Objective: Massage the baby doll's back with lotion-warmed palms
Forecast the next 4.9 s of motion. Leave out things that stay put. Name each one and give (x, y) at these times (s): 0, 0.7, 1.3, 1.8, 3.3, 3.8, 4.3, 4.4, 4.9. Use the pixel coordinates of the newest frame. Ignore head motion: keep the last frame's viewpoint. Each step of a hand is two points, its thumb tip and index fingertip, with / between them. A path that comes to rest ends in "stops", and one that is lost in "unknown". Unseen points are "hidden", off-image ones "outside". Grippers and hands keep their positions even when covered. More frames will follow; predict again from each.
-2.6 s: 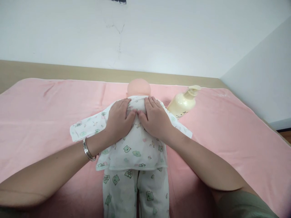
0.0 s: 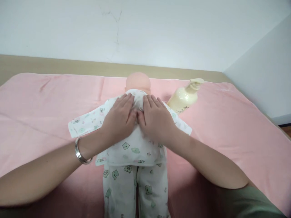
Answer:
left hand: (134, 107)/(133, 96) (128, 101)/(130, 96) (123, 102)/(129, 93) (123, 103)/(130, 96) (127, 107)/(128, 106) unknown
right hand: (138, 111)/(143, 96) (134, 118)/(131, 101) (140, 115)/(134, 95) (132, 119)/(127, 100) unknown

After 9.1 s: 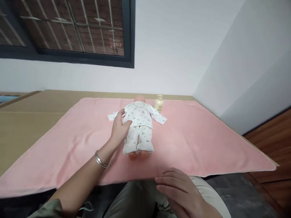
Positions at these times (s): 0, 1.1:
left hand: (130, 120)/(124, 108) (136, 119)/(131, 116)
right hand: (170, 190)/(157, 187) (143, 121)/(151, 112)

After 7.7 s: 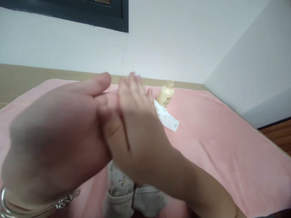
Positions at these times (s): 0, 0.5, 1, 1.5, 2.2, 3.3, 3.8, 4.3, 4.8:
baby doll in white patterned pajamas: (132, 187) (132, 187) (132, 187) (133, 130) stops
left hand: (106, 76)/(117, 82) (60, 59)/(110, 69) (111, 73)/(118, 68) (126, 99)/(130, 95) (125, 101)/(130, 97) (132, 103)/(133, 97) (133, 104)/(132, 99) (130, 101)/(131, 103) (130, 98)/(130, 104)

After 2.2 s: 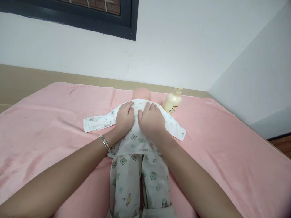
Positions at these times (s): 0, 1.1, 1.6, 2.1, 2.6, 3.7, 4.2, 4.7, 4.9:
left hand: (131, 107)/(136, 103) (138, 109)/(138, 103) (139, 111)/(138, 105) (136, 108)/(137, 109) (136, 104)/(135, 111) (134, 106)/(138, 101) (139, 110)/(140, 103) (138, 109)/(139, 109) (138, 108)/(140, 108)
right hand: (139, 111)/(147, 102) (145, 106)/(149, 103) (143, 105)/(147, 101) (141, 107)/(144, 104) (140, 111)/(144, 109) (143, 110)/(147, 109) (143, 105)/(144, 99) (143, 105)/(143, 104) (143, 106)/(144, 105)

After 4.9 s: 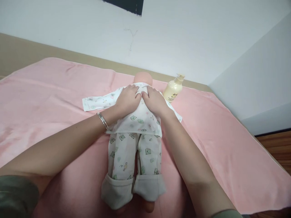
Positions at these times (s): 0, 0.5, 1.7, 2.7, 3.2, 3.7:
left hand: (138, 93)/(140, 93) (138, 92)/(139, 93) (142, 97)/(140, 93) (140, 89)/(139, 92) (140, 91)/(139, 94) unknown
right hand: (144, 91)/(145, 91) (148, 88)/(146, 95) (146, 90)/(145, 96) (144, 94)/(145, 103) (144, 90)/(144, 90) (144, 96)/(143, 104)

